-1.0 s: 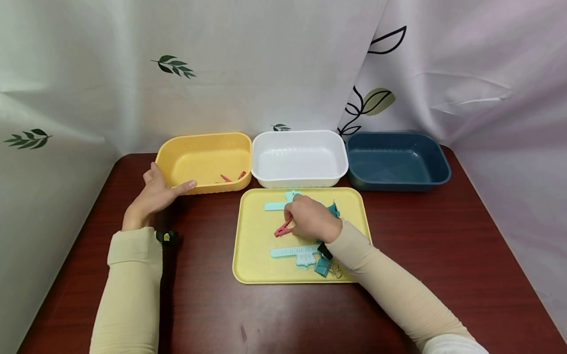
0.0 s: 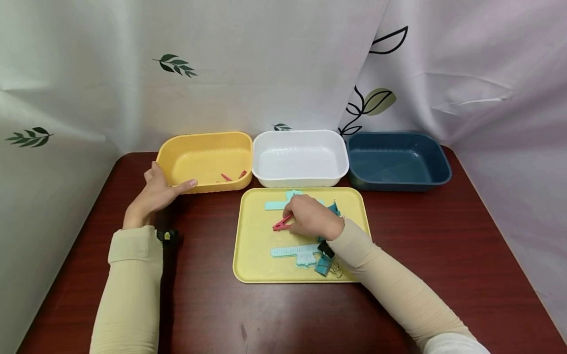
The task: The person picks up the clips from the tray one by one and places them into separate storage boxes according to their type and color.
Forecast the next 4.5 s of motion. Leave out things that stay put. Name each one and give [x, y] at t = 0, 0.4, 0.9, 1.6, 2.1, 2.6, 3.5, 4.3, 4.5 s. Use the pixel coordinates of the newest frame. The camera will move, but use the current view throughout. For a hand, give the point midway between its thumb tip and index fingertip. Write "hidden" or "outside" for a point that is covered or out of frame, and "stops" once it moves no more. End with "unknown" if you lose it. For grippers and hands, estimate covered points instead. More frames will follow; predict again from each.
red clothespin: [283, 224] [280, 222] [276, 216] [268, 209] [263, 206] [256, 198] [244, 179] [233, 171] [231, 171]
right hand: [281, 226] [279, 224] [275, 219] [267, 211] [261, 209] [254, 200] [242, 182] [231, 170] [229, 170]

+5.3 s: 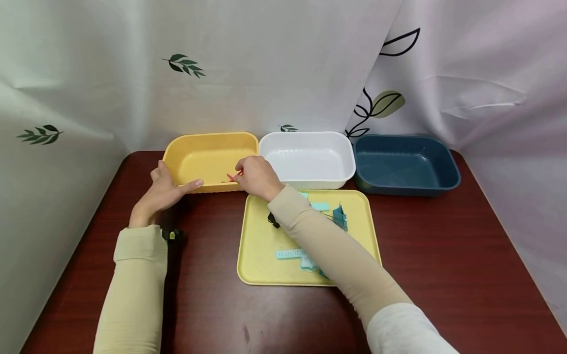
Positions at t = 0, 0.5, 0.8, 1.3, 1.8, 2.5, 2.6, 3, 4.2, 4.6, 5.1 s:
right hand: [230, 174] [230, 175] [234, 171] [243, 168] [257, 171] [270, 180] [272, 182] [278, 190] [293, 211] [300, 212] [303, 215]

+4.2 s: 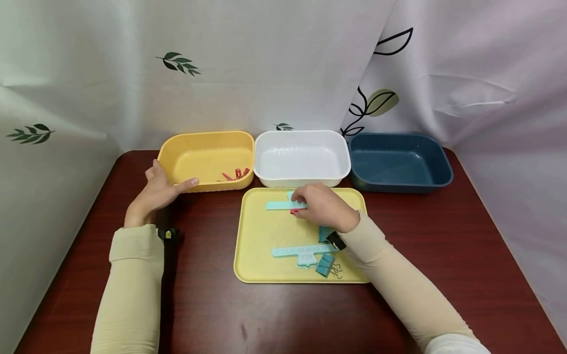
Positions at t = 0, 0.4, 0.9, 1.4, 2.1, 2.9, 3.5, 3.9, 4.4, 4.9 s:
red clothespin: [297, 211] [301, 213] [301, 213] [300, 214] [299, 213] [291, 210] [283, 206] [276, 201] [271, 192] [261, 184]
right hand: [289, 209] [296, 210] [299, 213] [301, 220] [298, 218] [289, 214] [283, 208] [275, 204] [269, 195] [259, 187]

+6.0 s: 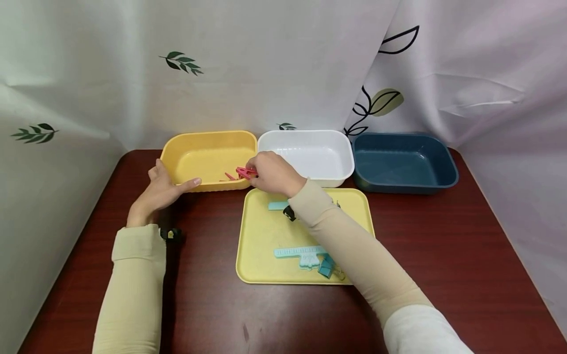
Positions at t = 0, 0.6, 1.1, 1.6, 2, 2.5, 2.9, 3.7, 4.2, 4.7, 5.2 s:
red clothespin: [246, 173] [239, 169] [235, 169] [240, 161] stops
right hand: [244, 177] [235, 168] [228, 163] [232, 160] [233, 159] [237, 161] [247, 166] [264, 176] [277, 179] [290, 183] [298, 189]

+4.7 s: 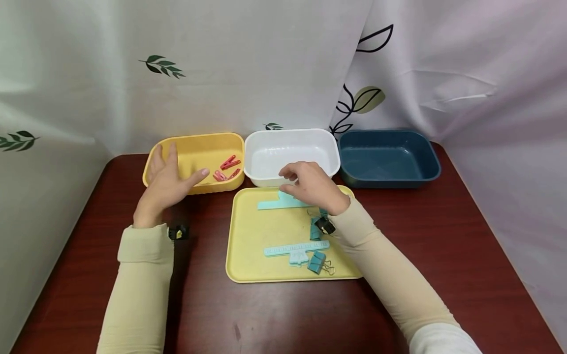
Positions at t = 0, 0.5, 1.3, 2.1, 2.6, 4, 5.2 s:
left hand: [181, 155] [212, 154] [248, 167] [245, 165] stops
right hand: [275, 182] [284, 188] [288, 200] [291, 204] [297, 200] [298, 201] [290, 198]

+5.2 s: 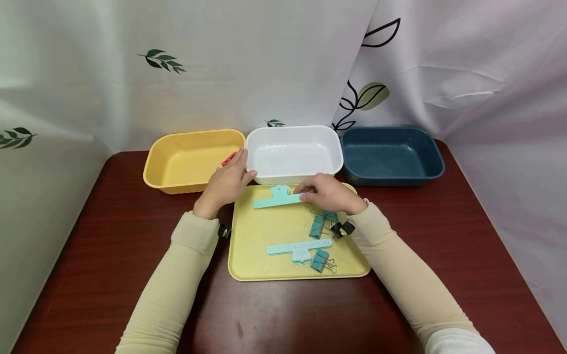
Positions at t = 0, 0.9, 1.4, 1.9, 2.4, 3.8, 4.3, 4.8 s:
long mint green plastic clip: [282, 198] [286, 191] [293, 183] [297, 174] [295, 166] [280, 164] [281, 166] [282, 169]
right hand: [293, 196] [301, 188] [309, 181] [314, 172] [310, 164] [290, 161] [292, 164] [292, 167]

